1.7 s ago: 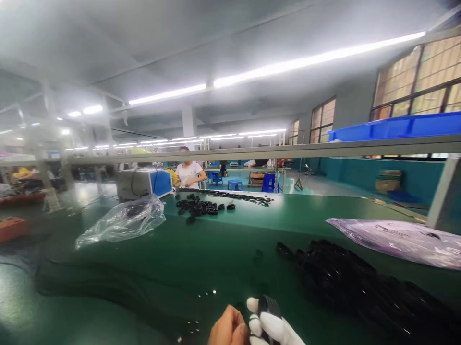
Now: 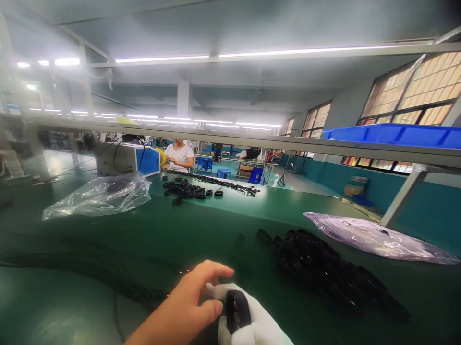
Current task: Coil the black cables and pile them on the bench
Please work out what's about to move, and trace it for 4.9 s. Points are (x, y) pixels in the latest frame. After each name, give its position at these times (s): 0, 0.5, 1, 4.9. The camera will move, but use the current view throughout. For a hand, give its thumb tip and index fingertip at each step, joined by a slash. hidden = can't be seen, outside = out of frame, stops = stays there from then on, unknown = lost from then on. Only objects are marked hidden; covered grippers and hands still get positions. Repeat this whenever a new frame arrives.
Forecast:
black cable: (238, 312) (222, 294) (223, 307) hidden
left hand: (217, 307)/(234, 278) (226, 290)/(221, 277) (225, 311)/(217, 312) unknown
right hand: (234, 341)/(217, 295) (220, 300)/(210, 283) (218, 337)/(211, 306) (266, 269)/(262, 278)

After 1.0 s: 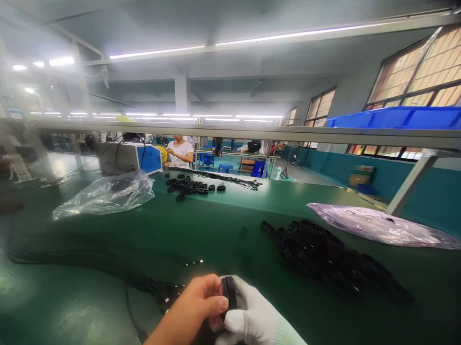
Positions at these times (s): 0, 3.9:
right hand: (225, 324)/(218, 297) (271, 260)/(267, 268)

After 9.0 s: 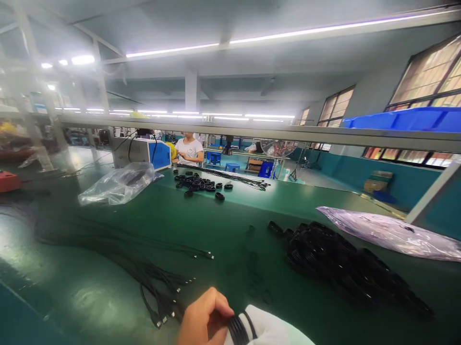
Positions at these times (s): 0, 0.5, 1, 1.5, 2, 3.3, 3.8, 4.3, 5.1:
black cable: (241, 329) (248, 323) (237, 313) (240, 315) (236, 323) hidden (254, 287) (241, 305) (251, 300)
thin black rubber band: hidden hidden hidden hidden hidden (233, 288) (236, 279) (248, 327) hidden
left hand: (225, 327)/(229, 321) (237, 313)/(253, 318) (227, 298)/(244, 306) (222, 303)/(235, 290) (222, 307)/(228, 301) (227, 276)/(225, 287) (222, 327)/(240, 290) outside/(244, 296) (234, 288)/(251, 266)

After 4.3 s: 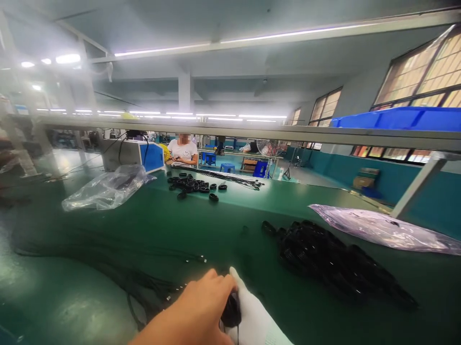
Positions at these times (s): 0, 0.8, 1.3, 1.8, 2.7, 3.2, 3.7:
black cable: (231, 309) (240, 303) (229, 288) (225, 298) (329, 253) hidden hidden
black cable: hidden hidden hidden hidden hidden (167, 245) (188, 257)
left hand: outside/(235, 298) (223, 291)/(241, 267) (227, 273)/(226, 268) (220, 291)/(220, 296) unknown

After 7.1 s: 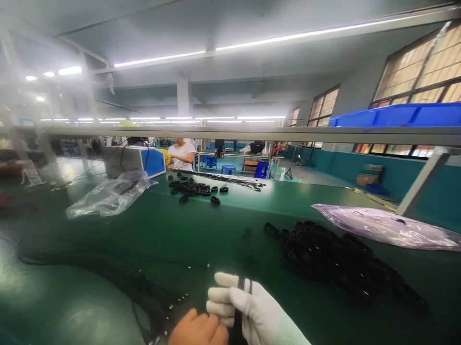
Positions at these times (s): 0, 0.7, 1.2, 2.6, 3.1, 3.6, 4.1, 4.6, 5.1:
black cable: (240, 302) (233, 304) (242, 293) (230, 334) (238, 329) (228, 319) (227, 320) (223, 324) (272, 277)
right hand: (234, 288)/(226, 286) (237, 305)/(224, 305) (235, 279)/(225, 269) unknown

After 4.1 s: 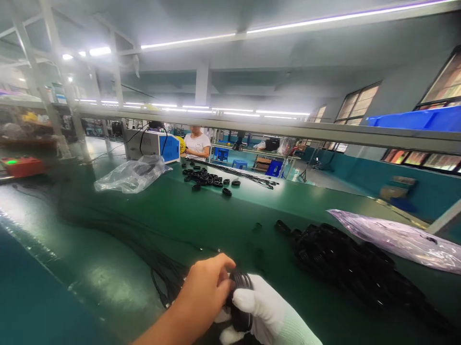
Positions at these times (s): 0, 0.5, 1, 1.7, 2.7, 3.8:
black cable: (241, 299) (235, 302) (288, 269) (267, 273) (246, 293) (257, 290)
thin black rubber band: hidden hidden hidden (252, 283) (250, 310) hidden
left hand: (225, 283)/(236, 272) (223, 286)/(227, 287) (231, 266)/(234, 266) (259, 268)/(250, 277) (237, 320)/(252, 284) (244, 271)/(259, 270)
right hand: (236, 295)/(221, 294) (223, 311)/(218, 308) (275, 265)/(264, 259) (256, 263)/(255, 259) (237, 308)/(230, 267) (270, 274)/(238, 278)

